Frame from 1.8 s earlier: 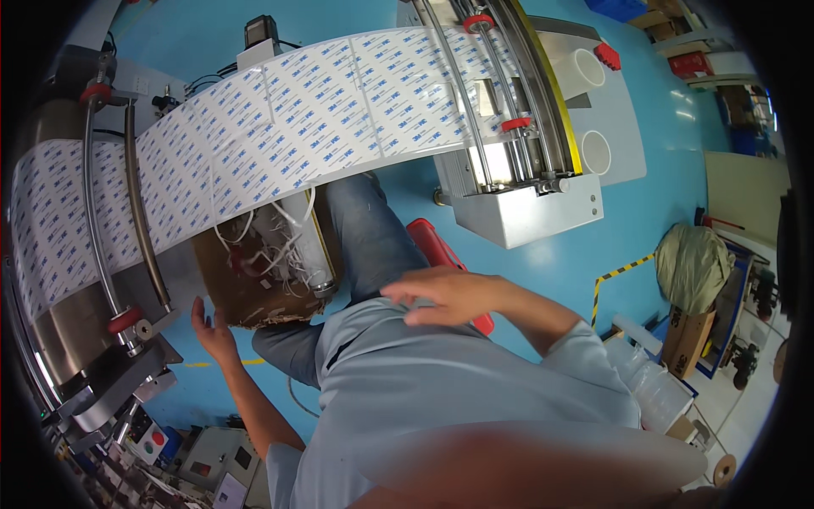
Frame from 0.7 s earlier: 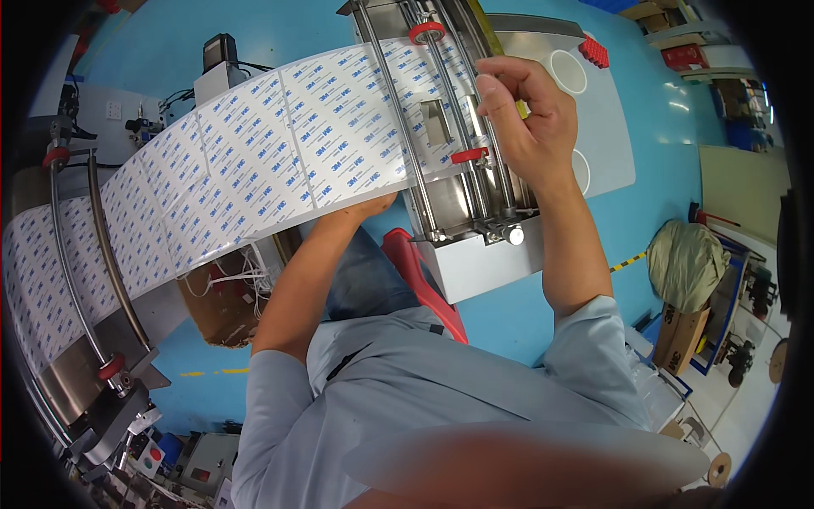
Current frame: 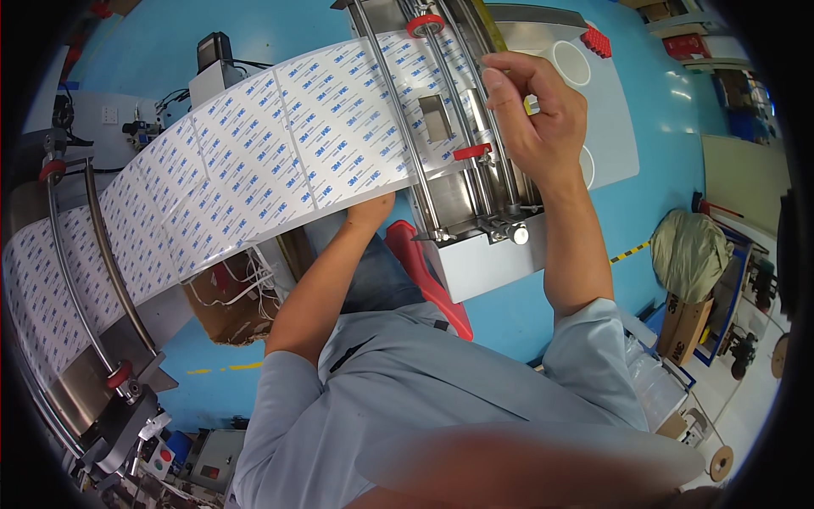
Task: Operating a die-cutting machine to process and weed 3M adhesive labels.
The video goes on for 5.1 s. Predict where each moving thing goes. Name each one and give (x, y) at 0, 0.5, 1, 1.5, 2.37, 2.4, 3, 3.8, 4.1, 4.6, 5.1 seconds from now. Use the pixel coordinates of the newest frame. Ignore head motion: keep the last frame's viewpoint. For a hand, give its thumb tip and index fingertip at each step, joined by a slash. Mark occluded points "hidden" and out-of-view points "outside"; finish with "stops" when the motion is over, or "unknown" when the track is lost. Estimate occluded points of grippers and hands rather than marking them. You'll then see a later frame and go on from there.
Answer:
left hand: (390, 177)/(388, 156) (369, 185)/(365, 169) (385, 177)/(385, 153) (322, 145)/(359, 125) (404, 232)/(409, 221) (408, 224)/(412, 209) (399, 192)/(387, 145) (390, 180)/(391, 156) (387, 156)/(393, 131) (400, 147)/(399, 119) (402, 152)/(400, 124)
right hand: (489, 75)/(493, 63) (498, 72)/(500, 61) (511, 62)/(511, 53) (501, 66)/(502, 56) (532, 60)/(536, 48) (536, 58)/(539, 46) (528, 58)/(529, 47) (502, 59)/(503, 49) (499, 60)/(500, 51) stops

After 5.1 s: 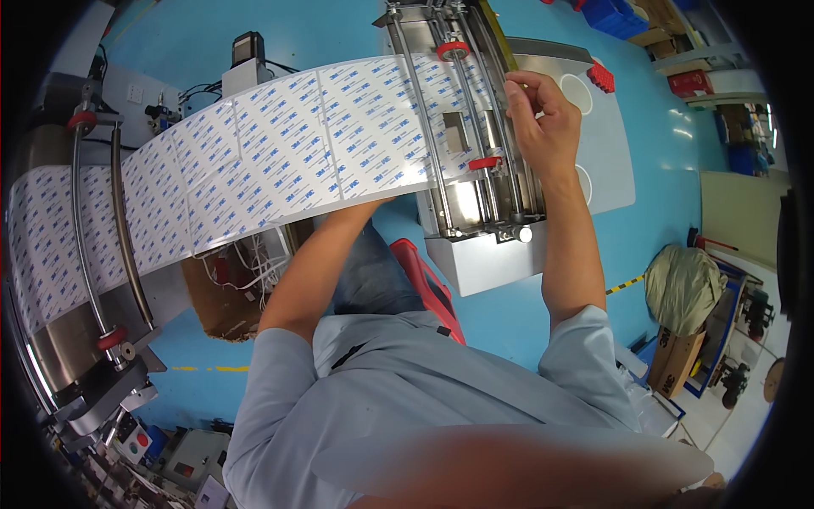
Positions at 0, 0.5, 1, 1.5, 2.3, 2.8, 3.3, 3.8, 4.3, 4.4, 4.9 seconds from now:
white waste trim strip: (254, 275) (254, 275) (254, 275) (254, 275) (314, 249) (314, 256) (304, 260) (290, 258) (247, 253) (246, 253) (246, 276)
small white label scrap: hidden hidden (290, 240) (221, 312) hidden hidden hidden hidden hidden hidden hidden
left hand: (419, 163)/(420, 137) (416, 175)/(416, 156) (290, 249)/(297, 252) (232, 318)/(233, 317) (151, 432)/(145, 440) (190, 356)/(177, 353) (243, 248)/(257, 246) (220, 263)/(236, 269) (199, 269)/(205, 273) (196, 274)/(202, 278) (199, 288)/(209, 289)
right hand: (511, 86)/(513, 80) (516, 85)/(514, 78) (522, 82)/(520, 75) (519, 80)/(518, 70) (345, 241)/(353, 209) (334, 260)/(325, 211) (337, 241)/(327, 228) (327, 246)/(318, 237) (273, 250)/(268, 249) stops

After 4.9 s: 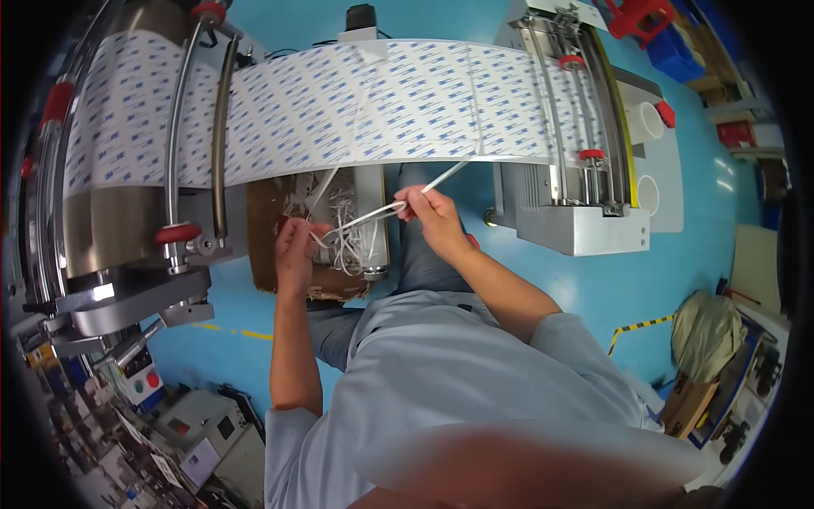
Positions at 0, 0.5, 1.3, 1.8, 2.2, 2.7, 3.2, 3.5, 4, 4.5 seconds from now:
white waste trim strip: (364, 219) (354, 240) (363, 206) (392, 181) (330, 182) (286, 202) (271, 227) (275, 224) (330, 197) (353, 192)
left hand: (302, 222)/(313, 226) (274, 216)/(285, 214) (338, 224)/(333, 211) (369, 67)/(371, 54) (358, 76)/(367, 57) (344, 86)/(336, 82) (341, 117)/(328, 114) (314, 191)/(305, 187) (337, 206)/(339, 205) (359, 212)/(349, 193)
right hand: (413, 194)/(398, 200) (389, 249)/(380, 238) (359, 198)/(349, 194) (395, 190)/(380, 204) (373, 203)/(360, 222) (343, 231)/(341, 236) (340, 235)/(339, 241) (329, 257)/(326, 262) (447, 256)/(430, 227) (640, 155)/(635, 148)

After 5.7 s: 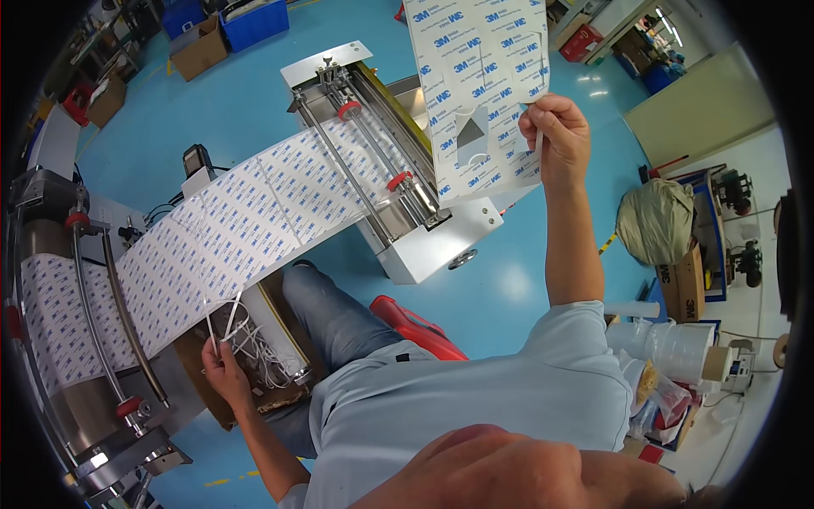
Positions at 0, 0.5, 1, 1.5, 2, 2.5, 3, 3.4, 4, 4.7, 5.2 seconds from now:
white waste trim strip: (226, 326) (229, 324) (241, 328) (232, 336) (220, 354) (227, 358) (231, 332) (212, 324) (202, 337) (231, 350) (255, 313)
cut 3M label sheet with hole: (483, 87) (447, 108) hidden hidden hidden hidden hidden hidden hidden hidden hidden
left hand: (222, 344)/(216, 336) (226, 342)/(220, 334) (236, 342)/(232, 336) (221, 360)/(225, 356) (208, 386)/(212, 382) (227, 395)/(228, 390) (180, 316)/(174, 307) (159, 247)/(156, 228) (155, 250)/(157, 233) (160, 255)/(159, 236) (225, 306)/(221, 301)
right hand: (537, 108)/(537, 103) (471, 108)/(466, 106) (463, 113)/(460, 109) (286, 367)/(277, 358) (220, 355)/(208, 336) (211, 344)/(209, 350) (220, 322)/(221, 331) (198, 329)/(200, 341) (188, 351)/(193, 362) (221, 359)/(223, 368) (248, 367)/(238, 364)

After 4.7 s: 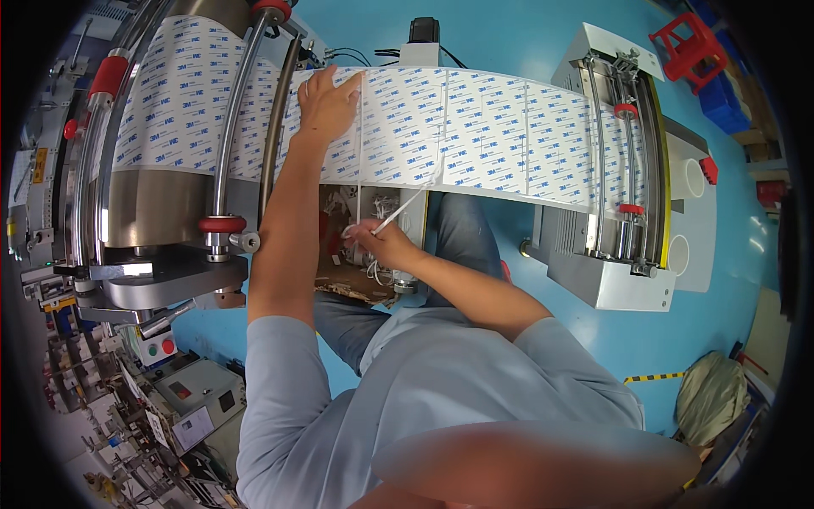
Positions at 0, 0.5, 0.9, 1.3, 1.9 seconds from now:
white waste trim strip: (369, 227) (418, 210) (405, 240) (399, 247) (371, 224)
left hand: (352, 93)/(361, 76) (408, 189)/(407, 182) (388, 216)/(381, 214) (388, 223)/(399, 223) (360, 217)/(366, 215)
right hand: (352, 228)/(346, 236) (374, 252)/(364, 242) (411, 266)/(403, 224) (415, 297)/(402, 274) (434, 167)/(422, 153)

